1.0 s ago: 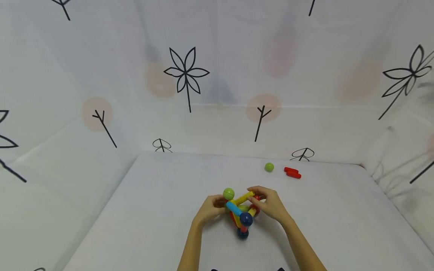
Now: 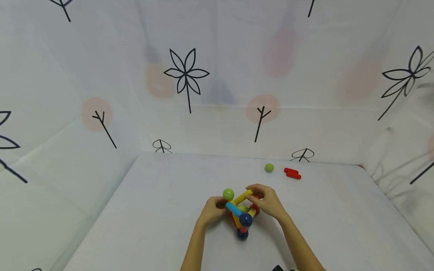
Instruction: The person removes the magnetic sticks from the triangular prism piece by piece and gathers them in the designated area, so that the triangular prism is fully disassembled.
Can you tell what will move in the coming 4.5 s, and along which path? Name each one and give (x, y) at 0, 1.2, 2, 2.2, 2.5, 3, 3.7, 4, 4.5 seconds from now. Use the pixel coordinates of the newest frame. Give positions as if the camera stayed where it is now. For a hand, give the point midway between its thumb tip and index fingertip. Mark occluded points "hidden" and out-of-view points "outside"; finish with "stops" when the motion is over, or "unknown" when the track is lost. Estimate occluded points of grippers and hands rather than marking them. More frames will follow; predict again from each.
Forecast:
magnetic stick and ball structure: (242, 216) (238, 212) (238, 213) (238, 212) (238, 212) (233, 204) (229, 197) (227, 195) (228, 194)
short red magnetic stick: (256, 198) hidden (258, 204) (258, 204) (262, 205) (261, 205) (256, 201) stops
long yellow magnetic stick: (242, 197) (243, 198) (243, 198) (243, 199) (243, 199) (241, 194) (236, 187) stops
green magnetic ball: (229, 194) (228, 188) (228, 187) (229, 187) (228, 187) (228, 179) (223, 173) (226, 171) (226, 170)
short blue magnetic stick: (233, 209) (228, 202) (228, 201) (228, 202) (228, 202) (224, 191) (219, 185) (220, 181) (220, 180)
long yellow magnetic stick: hidden hidden hidden hidden hidden (228, 191) (224, 184) (225, 181) (225, 180)
left hand: (237, 207) (234, 202) (233, 202) (233, 202) (233, 201) (229, 202) (233, 206) (230, 205) (230, 204)
right hand: (252, 194) (253, 198) (256, 201) (259, 204) (265, 204) (266, 205) (262, 201) (264, 203) (266, 200)

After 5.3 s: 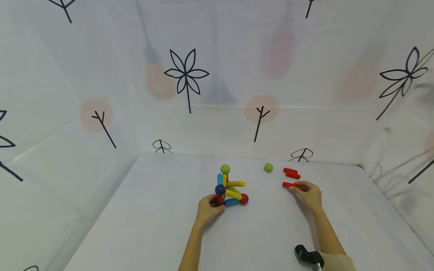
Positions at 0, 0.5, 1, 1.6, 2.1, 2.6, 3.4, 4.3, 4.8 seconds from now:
magnetic stick and ball structure: (228, 193) (228, 193) (228, 193) (229, 194) (236, 198) stops
long yellow magnetic stick: (236, 184) (236, 184) (236, 184) (238, 184) (241, 185) (241, 186) (244, 184) (282, 183) (314, 180)
short blue magnetic stick: (220, 179) (220, 179) (220, 179) (221, 181) (227, 188) stops
left hand: (229, 202) (229, 203) (229, 203) (231, 205) (229, 202) (231, 189) stops
right hand: (300, 185) (305, 183) (306, 181) (303, 178) (259, 177) (250, 185) (255, 184) (294, 183) (325, 182)

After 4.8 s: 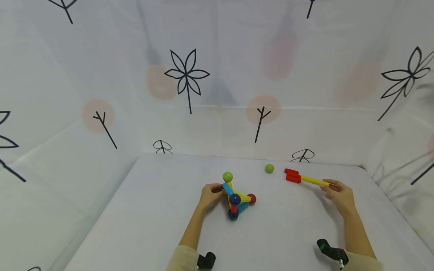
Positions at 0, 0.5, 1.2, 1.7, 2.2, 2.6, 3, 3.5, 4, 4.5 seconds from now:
magnetic stick and ball structure: (237, 199) (237, 200) (237, 199) (237, 199) (245, 209) (248, 214) (248, 213) (247, 210) (243, 209) (243, 209)
green magnetic ball: (228, 177) (228, 177) (227, 177) (227, 177) (238, 183) (242, 187) (246, 186) (252, 183) (256, 189) (258, 193)
short blue magnetic stick: (228, 189) (228, 189) (228, 189) (228, 189) (235, 196) (238, 201) (240, 197) (242, 191) (242, 187) (243, 187)
left hand: (231, 190) (231, 190) (231, 190) (231, 190) (240, 198) (243, 200) (236, 193) (250, 202) (241, 192) (242, 191)

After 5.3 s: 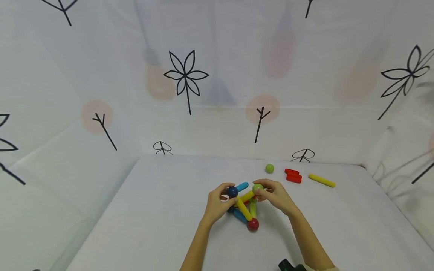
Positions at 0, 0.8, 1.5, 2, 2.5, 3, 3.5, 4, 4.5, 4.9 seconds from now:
green magnetic ball: (258, 189) (271, 180) (272, 180) (272, 179) (271, 178) (271, 176) (270, 177) (271, 181) stops
right hand: (261, 188) (277, 178) (279, 180) (279, 179) (278, 178) (278, 176) (279, 179) (279, 180) (253, 183) (249, 188)

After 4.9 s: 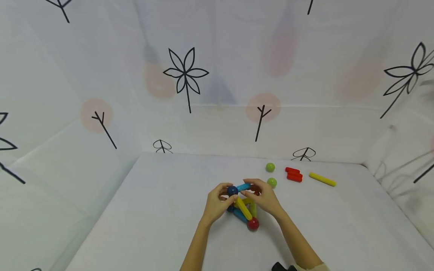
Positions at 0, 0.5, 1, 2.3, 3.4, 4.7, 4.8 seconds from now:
short blue magnetic stick: (244, 187) (247, 190) (247, 191) (246, 192) (288, 192) (296, 185) (296, 184)
right hand: (249, 187) (253, 191) (253, 192) (252, 194) (294, 192) (309, 187) (310, 187)

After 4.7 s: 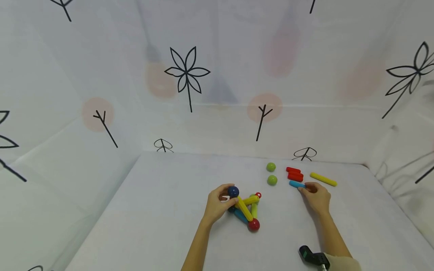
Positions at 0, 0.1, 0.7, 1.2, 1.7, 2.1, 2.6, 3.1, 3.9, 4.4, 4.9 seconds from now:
left hand: (242, 193) (243, 193) (243, 193) (242, 194) (244, 204) (241, 207) stops
right hand: (310, 187) (311, 186) (311, 189) (298, 194) (265, 220) (260, 225) (258, 208) (259, 196) (258, 192) (261, 197) (257, 205)

